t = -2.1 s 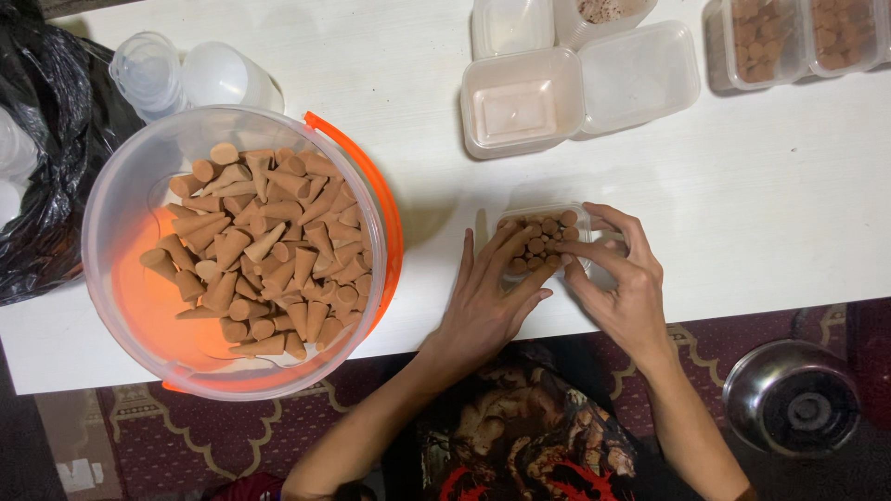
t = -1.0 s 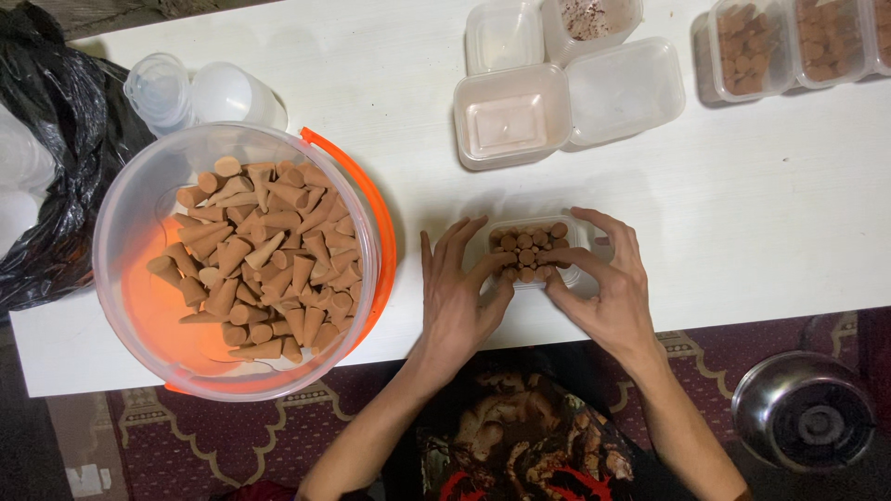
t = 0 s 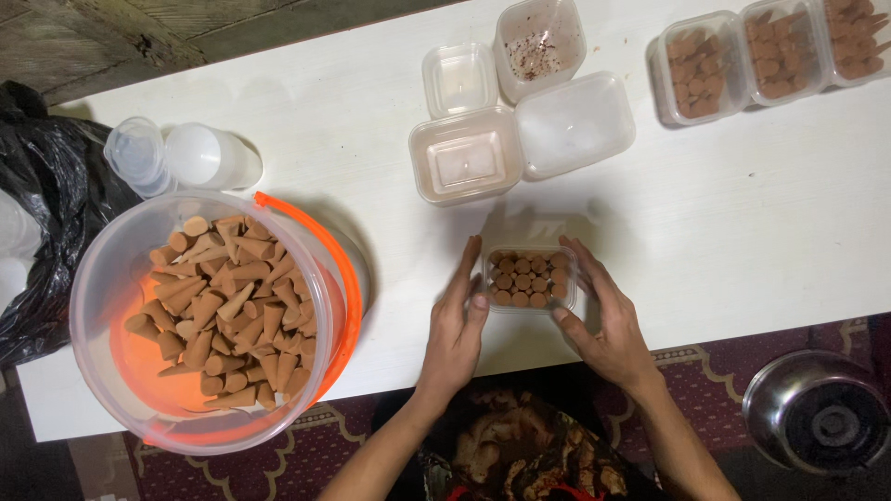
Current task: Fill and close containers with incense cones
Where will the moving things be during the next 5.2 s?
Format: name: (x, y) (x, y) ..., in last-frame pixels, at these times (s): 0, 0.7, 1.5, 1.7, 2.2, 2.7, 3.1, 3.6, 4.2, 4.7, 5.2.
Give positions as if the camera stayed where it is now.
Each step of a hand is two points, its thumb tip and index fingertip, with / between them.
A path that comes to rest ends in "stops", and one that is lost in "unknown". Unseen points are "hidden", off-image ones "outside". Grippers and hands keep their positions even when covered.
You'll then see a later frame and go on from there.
clear rectangular plastic lid: (574, 124) (576, 127) (610, 220) (572, 272) (530, 284) stops
left hand: (480, 290)/(473, 240) (455, 277)/(461, 224) (490, 279)/(475, 220) (482, 285)/(467, 212) (479, 289)/(470, 249) (491, 277)/(482, 245) (486, 262)/(502, 223) (488, 264)/(504, 232) (490, 265)/(507, 236) (490, 266)/(505, 238) (503, 270)/(506, 243)
right hand: (550, 312)/(568, 241) (586, 185)/(584, 79) (585, 289)/(611, 141) (547, 340)/(574, 226) (533, 341)/(556, 225) (531, 336)/(543, 242) (529, 329)/(541, 240) (514, 322)/(548, 232) (515, 325)/(547, 239) (515, 324)/(545, 239) (530, 312)/(554, 237)

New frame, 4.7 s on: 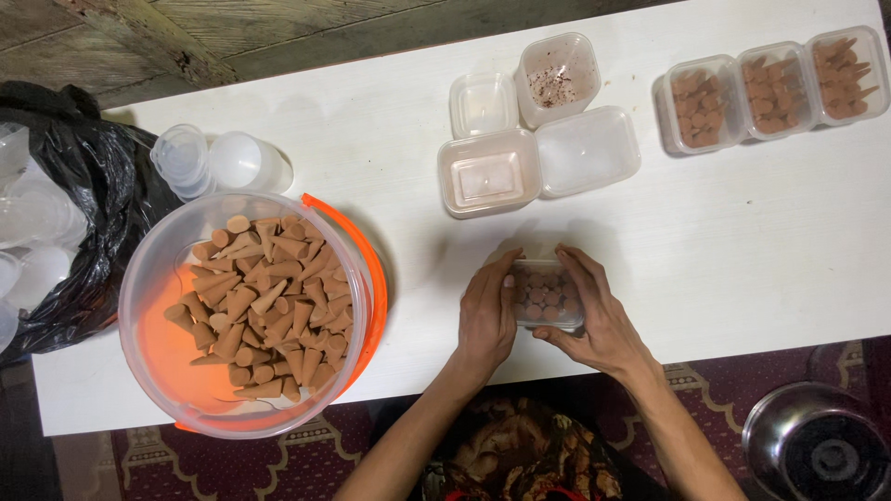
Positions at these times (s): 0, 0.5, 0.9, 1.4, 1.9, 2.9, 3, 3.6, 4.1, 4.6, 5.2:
clear plastic container of incense cones: (544, 295) (547, 295) (523, 352) (488, 330) (506, 328) (500, 337) (485, 324) (525, 365) (501, 373) (512, 380) (516, 344)
clear rectangular plastic lid: (544, 294) (547, 294) (523, 353) (487, 331) (505, 329) (500, 338) (484, 324) (527, 383) (501, 396) (513, 415) (515, 356)
left hand: (505, 276)/(519, 250) (517, 279)/(521, 254) (522, 306)/(532, 292) (450, 308)/(473, 282) (469, 311)/(462, 299) (468, 308)/(486, 281) (448, 302)/(469, 281) (508, 414)/(512, 368) (448, 402)/(478, 381) (454, 426)/(489, 406) (466, 419)/(483, 356)
right hand: (526, 333)/(557, 252) (540, 322)/(565, 251) (538, 370)/(526, 294) (519, 295)/(486, 271) (529, 304)/(505, 287) (517, 295)/(496, 280) (510, 305)/(492, 270) (511, 325)/(490, 336) (558, 384)/(524, 371) (575, 416)/(542, 401) (559, 347)/(537, 288)

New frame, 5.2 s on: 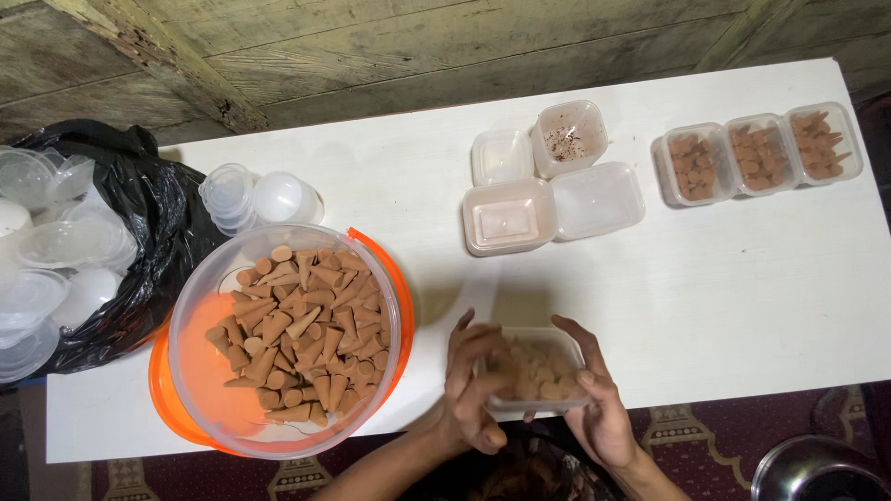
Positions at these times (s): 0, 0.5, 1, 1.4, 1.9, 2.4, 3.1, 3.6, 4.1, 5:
clear plastic container of incense cones: (537, 370) (535, 348) (503, 339) (490, 344) (534, 345) (485, 356) (516, 353) (548, 343) (570, 323) (725, 269)
clear rectangular plastic lid: (537, 381) (535, 348) (503, 337) (490, 343) (535, 345) (484, 356) (517, 350) (549, 340) (570, 322) (726, 268)
left hand: (495, 438)/(508, 380) (504, 349)/(505, 315) (475, 333)/(473, 327) (471, 334)/(465, 310) (524, 372)/(504, 320) (444, 333)/(470, 314) (488, 319)/(507, 313) (528, 341)/(521, 312) (538, 323)/(533, 297) (706, 276)/(683, 237)
right hand: (579, 373)/(555, 319) (572, 371)/(554, 327) (534, 345)/(529, 312) (512, 341)/(510, 294) (545, 314)/(540, 305) (515, 359)/(496, 322) (506, 397)/(521, 340) (529, 383)/(571, 342) (559, 356)/(587, 331) (696, 299)/(743, 280)

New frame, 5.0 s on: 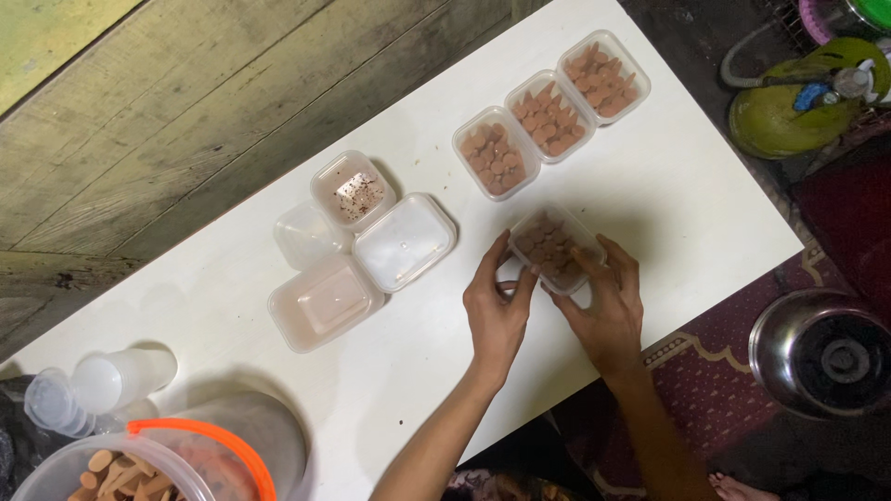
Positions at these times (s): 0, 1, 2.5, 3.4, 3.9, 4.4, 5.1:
clear plastic container of incense cones: (554, 248) (617, 57) (608, 59) stops
clear rectangular plastic lid: (554, 246) (620, 54) (611, 56) stops
empty clear plastic container: (324, 301) (324, 301) (324, 301) (328, 294) (309, 307) (320, 289) (319, 326)
left hand: (535, 266)/(505, 233) (601, 81)/(568, 32) (441, 169)/(383, 112) (289, 334)/(267, 300) (298, 362)/(235, 312) (333, 346)/(252, 317) (338, 375)/(227, 346)
right hand: (549, 282)/(576, 250) (596, 105)/(639, 66) (479, 191)/(517, 114) (352, 336)/(322, 255) (341, 354)/(295, 264) (349, 339)/(314, 244) (344, 374)/(302, 284)

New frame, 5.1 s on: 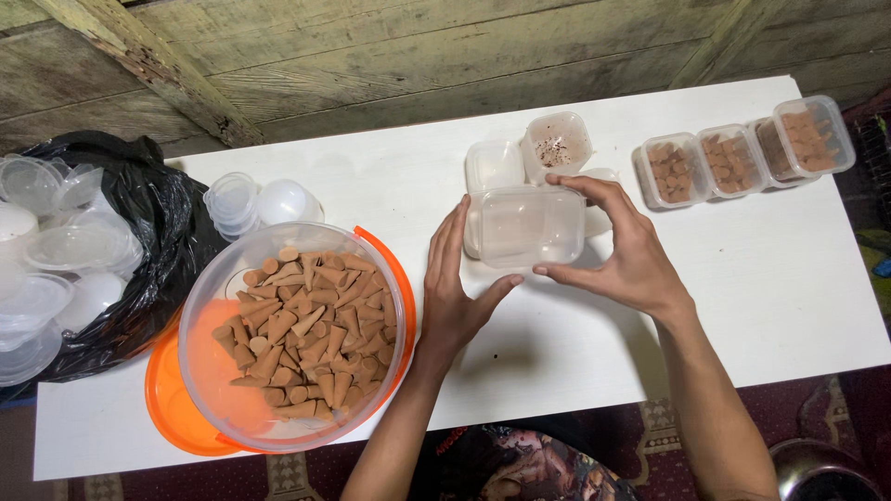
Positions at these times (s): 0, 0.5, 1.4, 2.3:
empty clear plastic container: (530, 227) (550, 326) (527, 320) (522, 323)
left hand: (520, 274)/(462, 206) (528, 351)/(477, 299) (505, 346)/(487, 297) (501, 347)/(488, 301)
right hand: (539, 272)/(563, 180) (559, 375)/(605, 269) (538, 358)/(556, 290) (525, 357)/(543, 298)

